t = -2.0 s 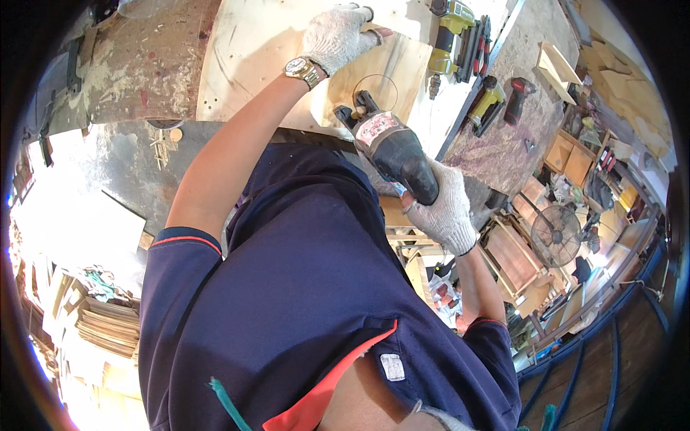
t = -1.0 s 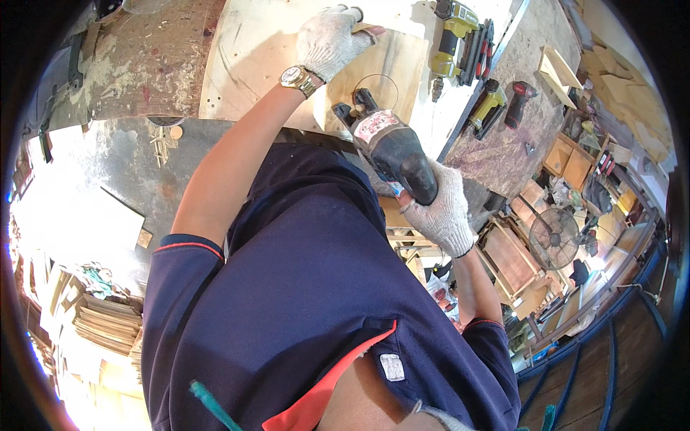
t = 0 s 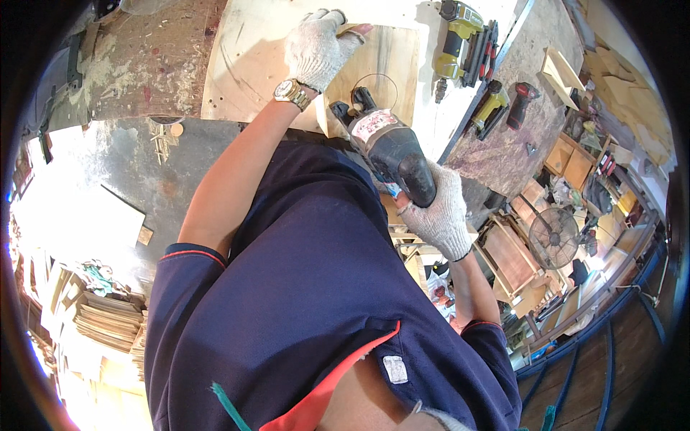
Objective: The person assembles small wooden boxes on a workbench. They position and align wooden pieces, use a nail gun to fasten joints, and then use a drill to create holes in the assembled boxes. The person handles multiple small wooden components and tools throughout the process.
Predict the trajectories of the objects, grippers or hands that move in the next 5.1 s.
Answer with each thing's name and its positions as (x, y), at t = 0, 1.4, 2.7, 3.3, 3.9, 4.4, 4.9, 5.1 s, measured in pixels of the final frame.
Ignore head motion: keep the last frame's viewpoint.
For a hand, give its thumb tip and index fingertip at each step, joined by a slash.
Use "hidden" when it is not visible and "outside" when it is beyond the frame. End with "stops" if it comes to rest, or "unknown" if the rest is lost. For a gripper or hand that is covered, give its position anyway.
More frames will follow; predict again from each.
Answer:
black jigsaw with red-and-white label: (388, 148) (382, 146) (373, 148) (369, 148) (365, 149) (362, 148) stops
small wooden box with a marked circle: (364, 79) (356, 77) (341, 73) (335, 72) (332, 74) (328, 74) (321, 77) (320, 78)
left hand: (369, 32)/(339, 26) (343, 34)/(319, 32) (299, 56)/(282, 48) (286, 67)/(276, 58) (278, 76)/(269, 60) (274, 84)/(267, 71) (267, 97)/(260, 78) (265, 106)/(258, 82)
right hand: (402, 197)/(408, 162) (396, 200)/(404, 165) (385, 200)/(394, 169) (383, 201)/(389, 178) (380, 203)/(385, 180) (377, 203)/(381, 176) (372, 204)/(378, 174) (372, 202)/(380, 169)

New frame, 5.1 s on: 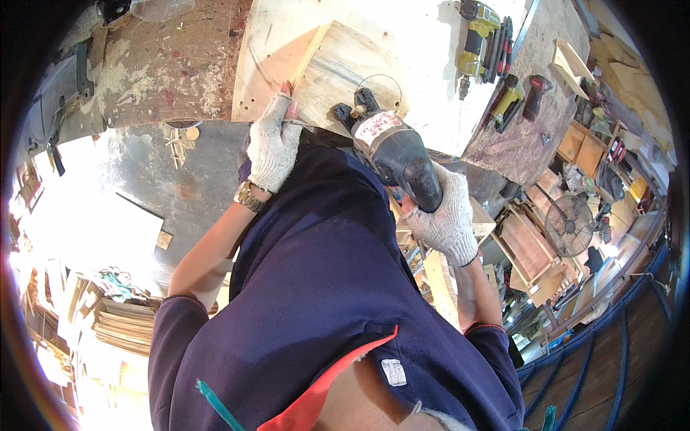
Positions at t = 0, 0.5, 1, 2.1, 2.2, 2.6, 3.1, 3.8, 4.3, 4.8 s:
black jigsaw with red-and-white label: (392, 149) (390, 149) (382, 140) (389, 148) (388, 149) (386, 150) (382, 150) (378, 151) (374, 152) (373, 152)
small wooden box with a marked circle: (348, 79) (345, 82) (340, 83) (341, 95) stops
left hand: (295, 107)/(286, 83) (321, 130)/(344, 48) (285, 119)/(343, 43) (336, 50)/(311, 53) (334, 51)/(309, 54) stops
right hand: (409, 198)/(415, 167) (402, 197)/(410, 164) (385, 180)/(392, 152) (413, 195)/(413, 168) (412, 195)/(413, 168) (409, 196)/(412, 168) (403, 199)/(406, 170) (398, 200)/(404, 167) (393, 202)/(399, 170) (383, 203)/(394, 173)

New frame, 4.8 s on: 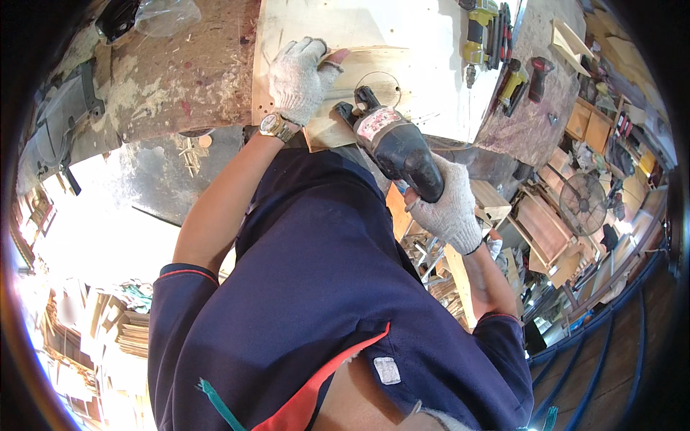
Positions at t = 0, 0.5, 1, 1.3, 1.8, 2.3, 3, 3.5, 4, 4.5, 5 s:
black jigsaw with red-and-white label: (394, 144) (391, 145) (389, 145) (388, 144) (384, 144) (383, 144) (381, 145) (380, 143) (380, 142) (378, 151) (374, 150)
left hand: (345, 56)/(323, 57) (346, 59)/(325, 58) (346, 57)/(323, 58) (346, 58)/(323, 59) (344, 58)/(325, 57) (341, 59)/(326, 58) (328, 63)/(315, 67) (340, 67)/(333, 56) (338, 67)/(328, 59) (328, 83)/(321, 68) (328, 86)/(322, 69)
right hand: (407, 192)/(415, 163) (403, 193)/(417, 160) (398, 196)/(413, 159) (398, 195)/(406, 167) (392, 196)/(402, 171) (388, 195)/(399, 168) (388, 196)/(397, 172) (387, 195)/(395, 173) (384, 194)/(394, 172) (383, 208)/(396, 168) (381, 204)/(392, 185)

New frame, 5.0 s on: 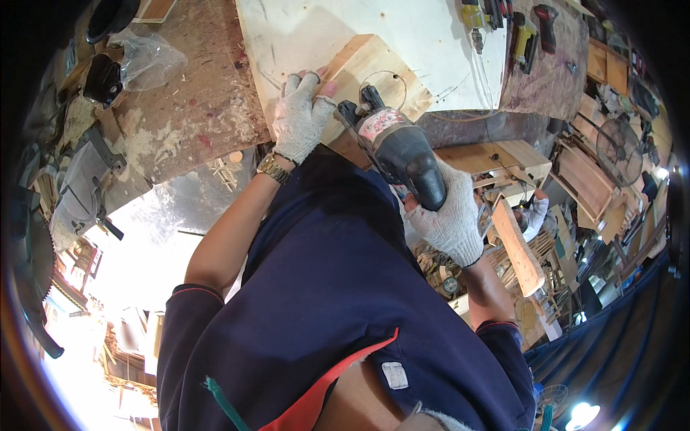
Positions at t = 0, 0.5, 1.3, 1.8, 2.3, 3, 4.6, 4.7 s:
black jigsaw with red-and-white label: (394, 145) (394, 146) (394, 148) (391, 147) (394, 144) (400, 139) (405, 132) (405, 130)
small wooden box with a marked circle: (365, 94) (366, 95) (367, 95) (367, 95) (371, 94) (378, 92) (384, 92) (384, 91)
left hand: (334, 87)/(324, 72) (332, 85)/(323, 71) (333, 96)/(313, 71) (332, 98)/(313, 71) (330, 101)/(310, 78) (333, 105)/(312, 85) (342, 112)/(331, 99) (343, 112)/(331, 99)
right hand: (410, 198)/(418, 177) (408, 198)/(414, 176) (409, 202)/(412, 184) (406, 202)/(410, 181) (409, 202)/(414, 182) (414, 197)/(422, 170) (423, 190)/(426, 166) (423, 190)/(426, 167)

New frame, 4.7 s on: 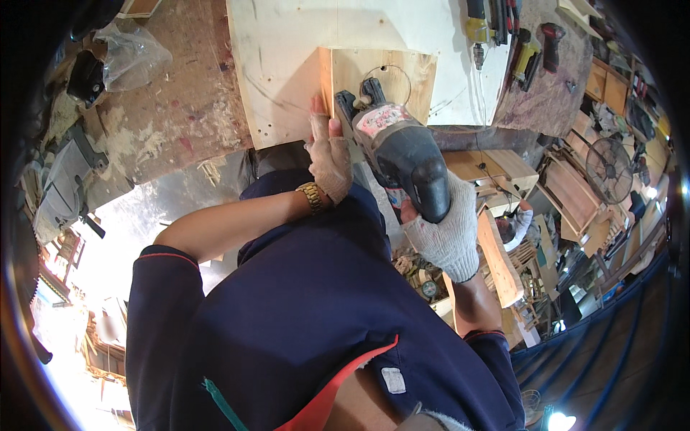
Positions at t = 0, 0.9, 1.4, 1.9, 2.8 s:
black jigsaw with red-and-white label: (395, 148) (393, 132) (391, 125) (372, 140) (375, 140)
small wooden box with a marked circle: (376, 98) (382, 91) (369, 74) (342, 74) (348, 77)
left hand: (331, 118)/(320, 102) (358, 36)/(346, 12) (345, 37)/(334, 31) (299, 78)/(290, 71) (358, 28)/(339, 12)
right hand: (408, 212)/(414, 188) (400, 173)/(406, 160) (402, 167)/(405, 136) (405, 175)/(402, 143) (411, 185)/(408, 154)

